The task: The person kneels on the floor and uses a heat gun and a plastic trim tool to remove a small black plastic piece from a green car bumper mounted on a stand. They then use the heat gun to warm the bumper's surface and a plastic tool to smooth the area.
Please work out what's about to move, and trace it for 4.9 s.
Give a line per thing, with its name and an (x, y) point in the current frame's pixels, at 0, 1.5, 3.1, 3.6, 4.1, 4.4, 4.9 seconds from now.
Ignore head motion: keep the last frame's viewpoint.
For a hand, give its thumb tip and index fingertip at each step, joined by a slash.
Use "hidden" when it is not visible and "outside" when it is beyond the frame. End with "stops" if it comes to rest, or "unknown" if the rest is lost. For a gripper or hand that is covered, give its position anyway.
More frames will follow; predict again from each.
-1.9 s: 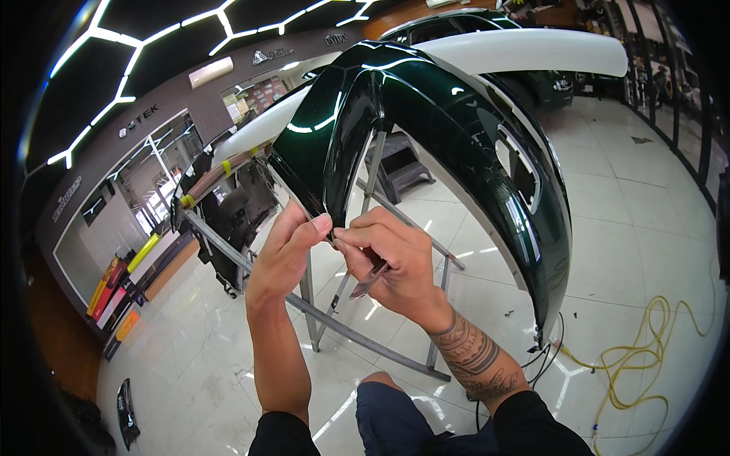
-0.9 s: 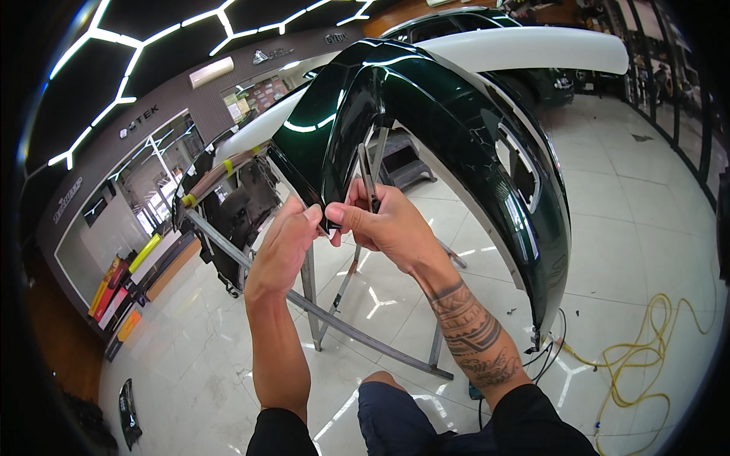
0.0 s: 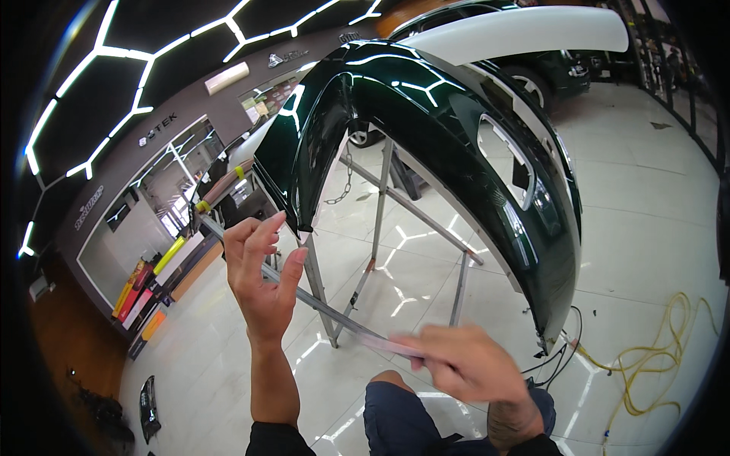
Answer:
teal Makita heat gun: hidden hidden (492, 374) (482, 380) (472, 371) (525, 348) (525, 341)
left hand: (303, 248)/(279, 219) (412, 423)/(406, 403) (251, 201)/(255, 189) (297, 216)/(294, 215) (291, 197)/(286, 200) (275, 194)/(287, 191) (264, 203)/(298, 183)
right hand: (421, 364)/(393, 336) (327, 246)/(324, 206) (504, 386)/(508, 381) (499, 395)/(505, 381) (486, 397)/(481, 391) (555, 394)/(498, 381) (563, 392)/(492, 383)

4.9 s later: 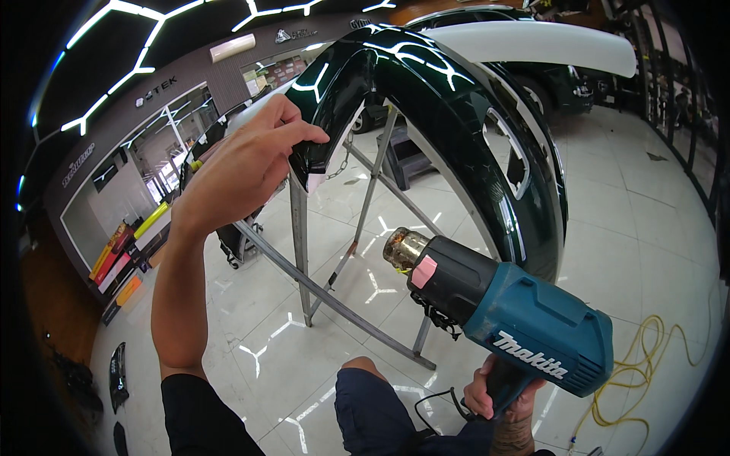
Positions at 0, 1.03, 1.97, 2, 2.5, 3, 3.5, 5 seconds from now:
teal Makita heat gun: (519, 319) (523, 320) (474, 351) (467, 353) (470, 360) (464, 373) stops
left hand: (277, 159)/(315, 144) (291, 158)/(314, 146) (311, 215)/(309, 156) (312, 218)/(308, 157) (266, 205)/(263, 199) (335, 203)/(316, 212) (341, 191)/(329, 205) (328, 197)/(326, 197)
right hand: (549, 376)/(480, 364) (560, 383)/(480, 378) (485, 390)/(478, 375) (478, 389)/(477, 376) (476, 382)/(484, 371) (436, 343)/(434, 338) (356, 139)/(346, 169) (333, 163)/(336, 180)

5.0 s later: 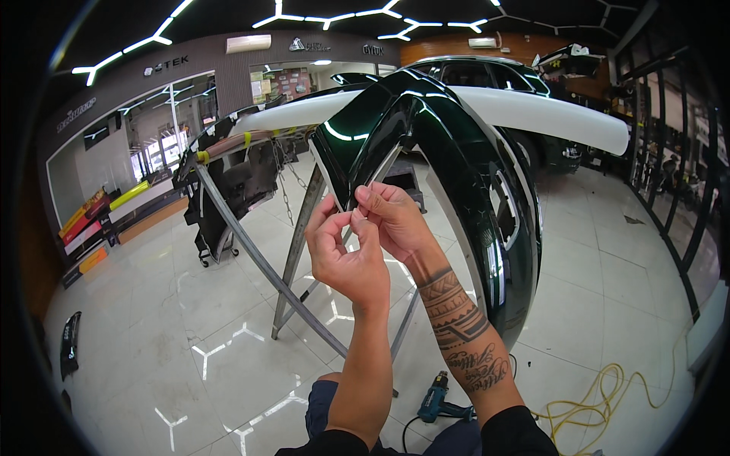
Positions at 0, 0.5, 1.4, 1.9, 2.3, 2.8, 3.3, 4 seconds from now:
left hand: (354, 216)/(352, 215) (357, 216)/(349, 216) (333, 235)/(316, 214) (326, 232)/(299, 199) (317, 232)/(293, 193) (333, 221)/(332, 202) (320, 228)/(323, 214) (324, 225)/(331, 204)
right hand: (364, 186)/(361, 202) (356, 190)/(357, 200) (340, 216)/(349, 207) (345, 199)/(350, 203) (345, 214)/(344, 199) (346, 243)/(341, 232) (533, 442)/(532, 433) (425, 318)/(421, 303)

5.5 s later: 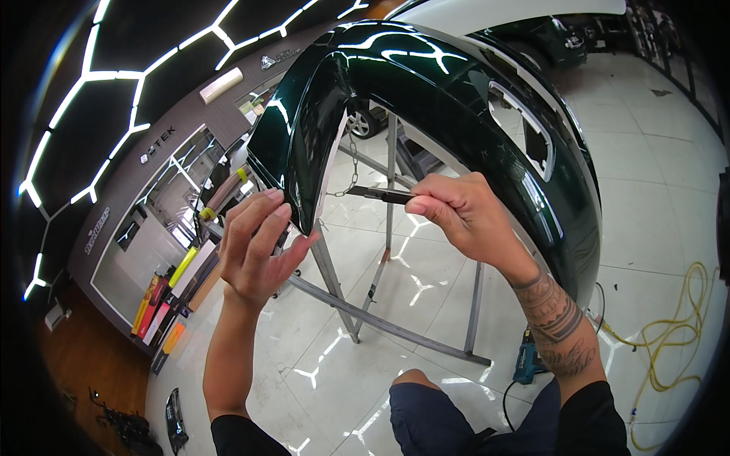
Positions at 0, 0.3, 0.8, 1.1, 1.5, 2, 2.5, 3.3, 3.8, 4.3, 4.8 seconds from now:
teal Makita heat gun: (526, 360) (526, 360) (526, 360) (526, 360) (526, 360) (526, 360) (527, 357) (497, 359) (566, 362) (549, 366) (548, 366)
slim metal utility knife: (386, 195) (372, 202) (434, 228) (455, 294) (433, 363) hidden hidden hidden hidden hidden hidden
left hand: (313, 229)/(290, 211) (308, 229)/(297, 219) (302, 230)/(305, 234) (361, 322)/(361, 303) (409, 350)/(415, 355) outside (384, 453)/(388, 451) (376, 355)/(380, 347) (277, 215)/(304, 193) (251, 208)/(267, 185) (319, 193)/(336, 207)
right hand: (408, 205)/(410, 208) (390, 214)/(381, 199) (438, 239)/(427, 234) (450, 311)/(448, 316) (439, 381)/(435, 363) outside (546, 373)/(552, 358) (502, 404)/(510, 369) (510, 439)/(519, 385) (504, 441)/(514, 385) (515, 443)/(525, 378)

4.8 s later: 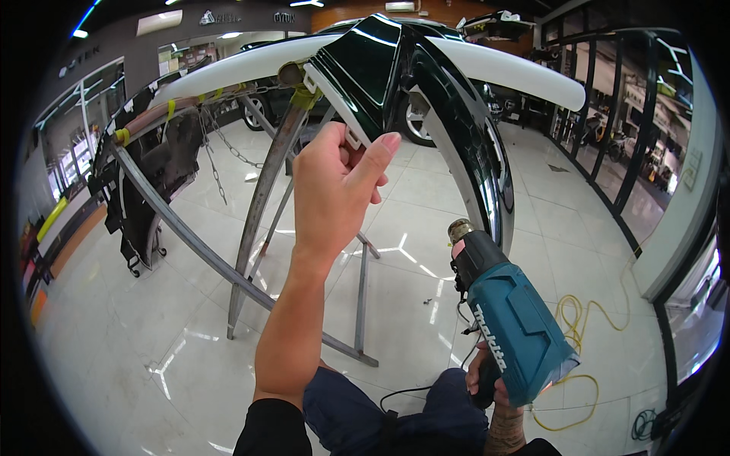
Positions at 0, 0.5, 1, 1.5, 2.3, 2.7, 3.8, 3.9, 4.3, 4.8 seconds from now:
teal Makita heat gun: (509, 319) (522, 306) (407, 251) (398, 240) (422, 280) (420, 288) (388, 376) stops
left hand: (403, 133)/(377, 155) (401, 154)/(350, 145) (411, 33)/(402, 14) (394, 64)/(367, 20) (403, 52)/(372, 35) (404, 53)/(378, 37) unknown
right hand: (510, 378)/(481, 340) (518, 377)/(477, 332) (405, 323)/(418, 268) (386, 316)/(412, 262) (402, 349)/(429, 302) (398, 353)/(427, 308) (398, 393)/(395, 381) (386, 373)/(380, 363) (430, 90)/(443, 88) (414, 101)/(434, 98)

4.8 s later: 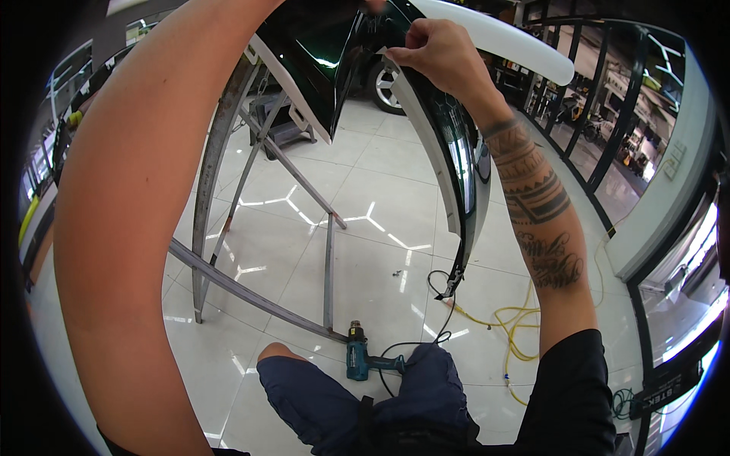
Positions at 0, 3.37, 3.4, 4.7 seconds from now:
teal Makita heat gun: (358, 355) (452, 387) (456, 388) (516, 360)
left hand: (380, 6)/outside (451, 213)/(441, 219) (453, 215)/(444, 221) (444, 260)/(440, 259)
right hand: (387, 58)/(411, 56) (455, 431)/(463, 391) (458, 431)/(466, 392) (509, 400)/(521, 372)

